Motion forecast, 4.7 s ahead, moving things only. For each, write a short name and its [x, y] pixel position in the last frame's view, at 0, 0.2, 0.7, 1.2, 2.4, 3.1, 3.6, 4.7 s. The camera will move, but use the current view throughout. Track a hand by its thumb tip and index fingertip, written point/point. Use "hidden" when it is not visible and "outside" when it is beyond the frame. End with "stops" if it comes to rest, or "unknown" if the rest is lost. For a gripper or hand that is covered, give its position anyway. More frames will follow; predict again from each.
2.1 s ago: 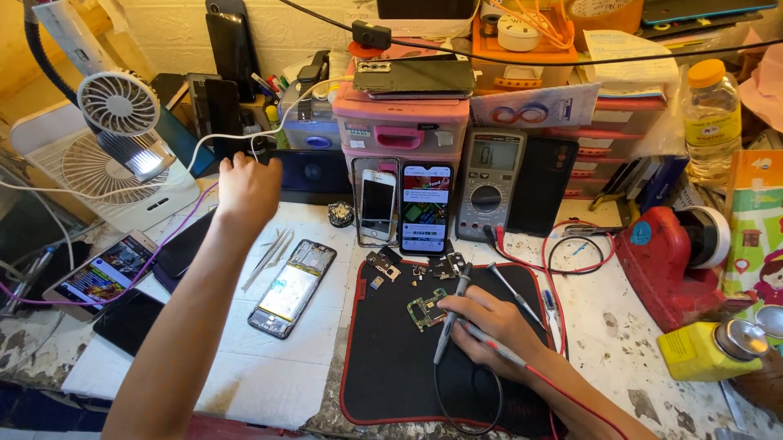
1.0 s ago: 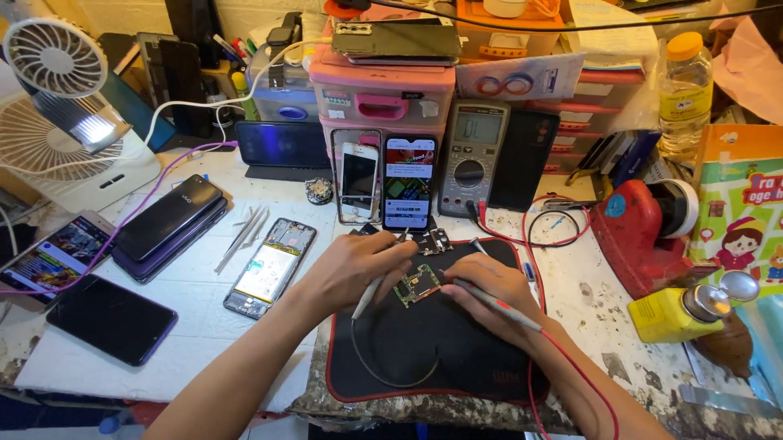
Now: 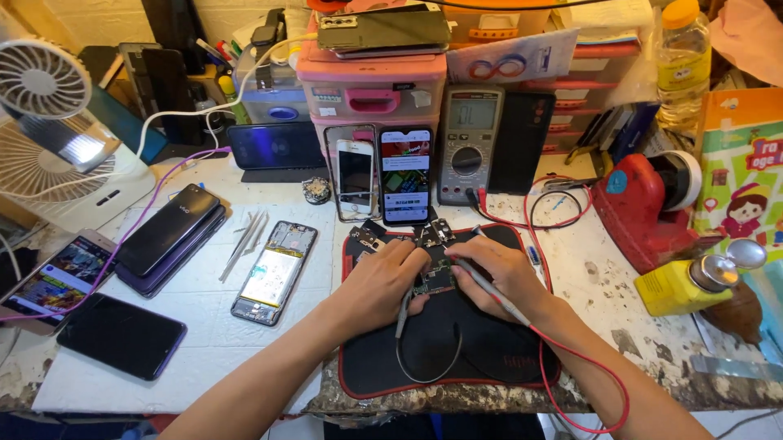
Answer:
grey multimeter probe with black lead: [405, 306] [406, 299] [401, 293] [401, 293] [399, 284] [402, 284] [383, 279] [386, 286]
green phone circuit board: [434, 276] [435, 269] [431, 273] [428, 273] [422, 263] stops
left hand: [425, 299]/[419, 272] [423, 289]/[421, 268] [422, 287]/[419, 263] [422, 292]/[418, 266] [419, 289]/[412, 259] [419, 287]/[411, 260] [410, 255]/[417, 251] [417, 278]/[406, 274]
right hand: [454, 263]/[445, 253] [455, 266]/[453, 251] [450, 273]/[443, 264] [448, 275]/[439, 271] [451, 265]/[450, 257] [451, 266]/[447, 257] [449, 275]/[446, 255] [449, 276]/[449, 272]

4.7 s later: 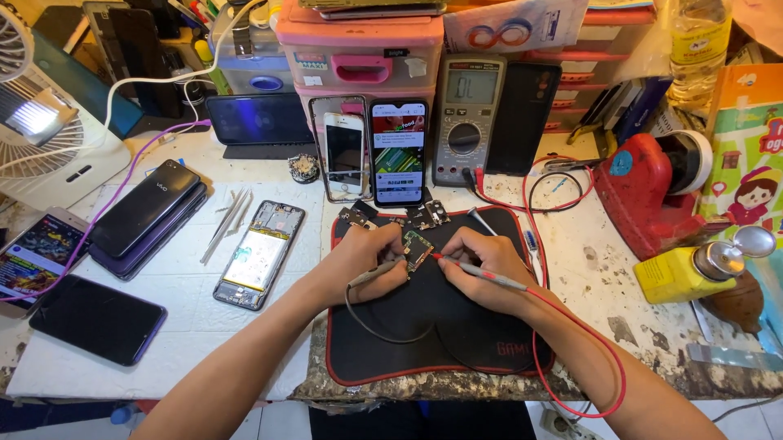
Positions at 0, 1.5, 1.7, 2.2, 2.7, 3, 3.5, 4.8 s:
left hand: [409, 263]/[398, 258] [396, 254]/[392, 255] stops

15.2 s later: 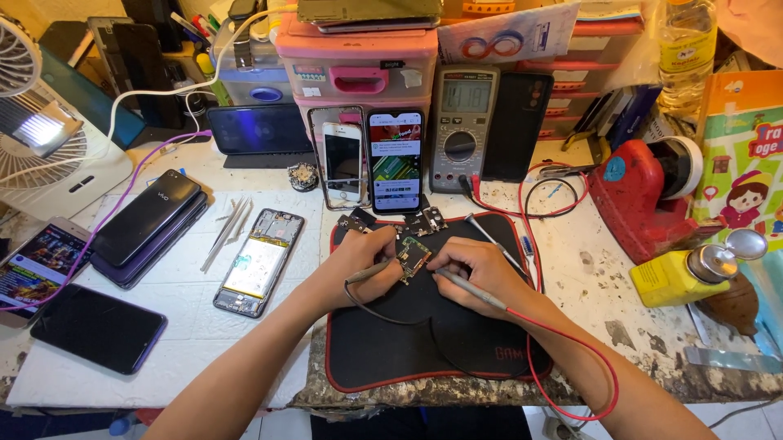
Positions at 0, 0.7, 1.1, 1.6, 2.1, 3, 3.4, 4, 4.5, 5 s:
grey multimeter probe with red lead: [470, 287] [469, 288] [469, 288] [470, 290] [470, 291] [474, 280] [476, 274] [486, 269] stops
left hand: [392, 261]/[387, 264] [392, 261]/[386, 264] [392, 261]/[386, 264] [394, 261]/[387, 263] [394, 262]/[388, 264] [393, 261]/[387, 263] [385, 245]/[386, 237] [404, 287]/[408, 251] [401, 284]/[408, 246] [406, 290]/[408, 247]
right hand: [437, 277]/[432, 271] [437, 278]/[428, 273] [440, 278]/[425, 272] [441, 279]/[421, 275] [442, 279]/[422, 275] [444, 259]/[430, 251] [444, 252]/[435, 239] [442, 255]/[435, 251] stops

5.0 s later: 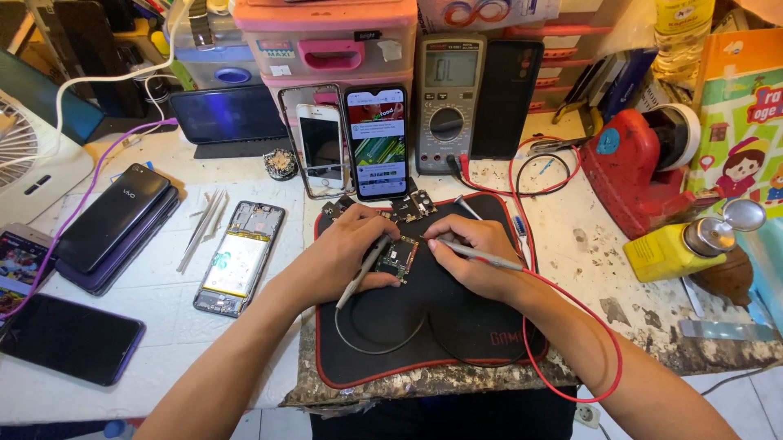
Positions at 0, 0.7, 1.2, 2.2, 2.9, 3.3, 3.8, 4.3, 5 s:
left hand: [396, 281]/[396, 236] [409, 292]/[403, 244] [392, 249]/[392, 234] [404, 270]/[400, 267] [409, 270]/[400, 270] [407, 268]/[401, 266] [408, 269]/[400, 267] [410, 269]/[400, 268] [400, 264]/[387, 269]
right hand: [434, 242]/[425, 239] [433, 241]/[425, 238] [434, 241]/[422, 226] [427, 244]/[432, 256] stops

